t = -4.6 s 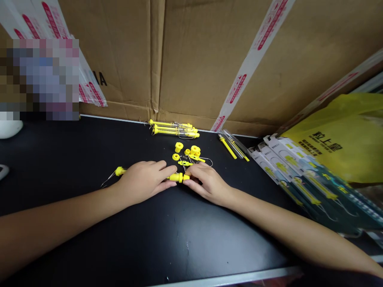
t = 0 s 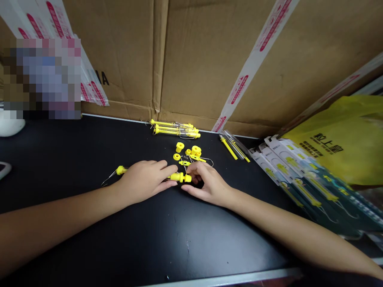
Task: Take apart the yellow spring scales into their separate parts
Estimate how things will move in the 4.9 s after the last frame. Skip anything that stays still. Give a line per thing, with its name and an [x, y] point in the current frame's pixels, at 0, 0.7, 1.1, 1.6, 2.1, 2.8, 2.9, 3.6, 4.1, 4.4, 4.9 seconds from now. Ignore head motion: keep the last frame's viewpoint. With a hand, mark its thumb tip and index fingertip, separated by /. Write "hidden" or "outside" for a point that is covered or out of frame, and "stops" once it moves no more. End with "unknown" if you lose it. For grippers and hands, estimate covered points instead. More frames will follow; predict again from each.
yellow spring scale with clear tube and hook: [150, 174] [150, 174] [150, 174] [151, 174] [152, 174] [152, 174] [152, 174] [155, 180] [156, 179] [157, 180] [155, 177]
small yellow adjusting nut: [188, 179] [191, 179] [200, 165] [208, 152] [205, 154] stops
metal wire hanging loop: hidden hidden hidden hidden hidden hidden hidden hidden hidden [187, 180] [184, 190]
yellow flanged end cap: [177, 177] [177, 177] [177, 177] [179, 176] [179, 176] [179, 175] [180, 176] [185, 186] [185, 186] [185, 187] [183, 180]
left hand: [173, 182]/[172, 171] [173, 182]/[173, 172] [174, 182]/[174, 170] [174, 179]/[174, 170] [173, 179]/[175, 170] [174, 180]/[171, 171] [174, 180]/[171, 172] [177, 190]/[181, 181] [176, 189]/[179, 180] [177, 189]/[175, 181] [178, 185]/[177, 175]
right hand: [183, 186]/[187, 176] [188, 183]/[190, 180] [197, 167]/[204, 168] [209, 156]/[209, 152] [208, 158]/[204, 154] [201, 165]/[206, 156] [197, 168]/[203, 159] [181, 192]/[191, 191] [183, 193]/[193, 191] [183, 198]/[191, 191] [183, 199]/[184, 196]

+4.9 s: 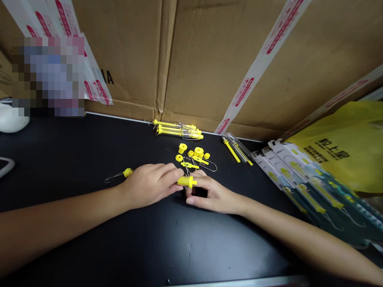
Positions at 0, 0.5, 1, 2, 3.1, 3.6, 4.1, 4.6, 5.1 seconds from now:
yellow spring scale with clear tube and hook: [158, 178] [154, 177] [153, 180] [159, 185] [161, 192] [158, 188] [157, 186] stops
metal wire hanging loop: [187, 191] [185, 185] [184, 186] [189, 189] [191, 198] [189, 191] [188, 186] stops
yellow flanged end cap: [186, 182] [183, 177] [183, 180] [186, 194] [188, 206] [186, 200] [184, 195] stops
left hand: [180, 186]/[179, 177] [177, 182]/[172, 176] [177, 184]/[170, 180] [184, 199]/[175, 189] [191, 215]/[173, 199] [189, 210]/[171, 194] [188, 204]/[169, 191] stops
right hand: [186, 201]/[187, 198] [186, 192]/[188, 192] [186, 192]/[192, 194] [191, 191]/[188, 191] [192, 201]/[193, 201] [188, 192]/[199, 198] [187, 186]/[200, 195] stops

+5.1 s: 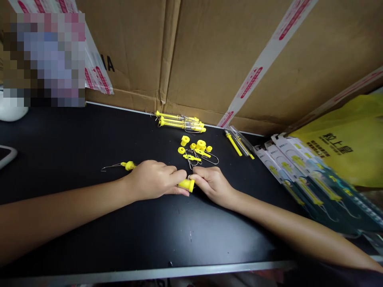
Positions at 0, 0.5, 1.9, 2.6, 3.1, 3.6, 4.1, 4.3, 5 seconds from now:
metal wire hanging loop: [191, 177] [193, 177] [200, 187] stops
left hand: [190, 194]/[173, 180] [182, 183]/[180, 177] [187, 188]/[177, 182] [193, 198]/[177, 184] [193, 199]/[177, 185] [191, 195]/[176, 183] [190, 192]/[176, 180] [189, 192]/[176, 180] [188, 195]/[175, 182]
right hand: [190, 176]/[204, 186] [194, 177]/[194, 176] [192, 179]/[202, 187] [192, 176]/[203, 189] [191, 177]/[205, 189] [191, 174]/[203, 187] [190, 171]/[199, 186] [190, 171]/[199, 186] [190, 174]/[203, 188]

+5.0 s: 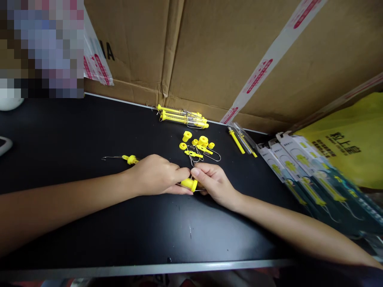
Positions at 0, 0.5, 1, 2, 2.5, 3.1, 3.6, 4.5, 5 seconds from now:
yellow spring scale with clear tube and hook: [162, 173] [162, 176] [166, 170] [159, 151] stops
metal wire hanging loop: [199, 186] [202, 170] [209, 165] [209, 153] [202, 150] [221, 140] hidden hidden hidden
yellow flanged end cap: [190, 184] [189, 192] [193, 184] [187, 151] [186, 147] [185, 150] [186, 151] [188, 151] [189, 147]
left hand: [188, 192]/[175, 177] [188, 193]/[173, 182] [188, 183]/[185, 173] [178, 155]/[184, 146] [178, 153]/[183, 140] [177, 155]/[182, 143] stops
right hand: [191, 170]/[204, 184] [202, 155]/[210, 171] [210, 149]/[211, 164] [213, 145]/[211, 155] [204, 154]/[197, 152] [221, 142]/[228, 151] [193, 159]/[199, 167] [186, 168]/[187, 167] [188, 168]/[183, 168]

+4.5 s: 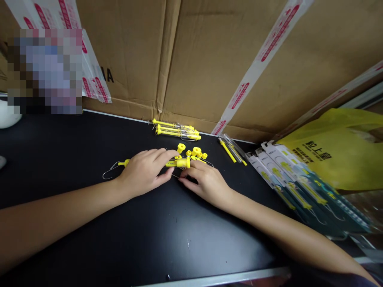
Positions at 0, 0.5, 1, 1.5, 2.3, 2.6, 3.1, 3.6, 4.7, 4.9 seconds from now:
yellow spring scale with clear tube and hook: [156, 163] [155, 163] [158, 171] [157, 169] [155, 170] [155, 171] [155, 171] [155, 171] [167, 166] [168, 166]
yellow flanged end cap: [183, 163] [184, 159] [188, 174] [192, 172] [207, 152] [201, 160] stops
left hand: [170, 167]/[176, 156] [172, 165]/[176, 156] [175, 177]/[182, 169] [173, 176]/[180, 168] [174, 176]/[180, 168] [173, 175]/[179, 169] [174, 176]/[181, 169] [173, 176]/[180, 170] [168, 154]/[168, 153] [161, 143]/[164, 149]
right hand: [182, 179]/[183, 178] [184, 180]/[179, 179] [187, 182]/[189, 171] [191, 178]/[194, 170] [208, 156]/[205, 150] [201, 164]/[197, 157] [195, 158]/[191, 150] [196, 168]/[192, 158] [196, 175]/[199, 171] [194, 176]/[195, 170]

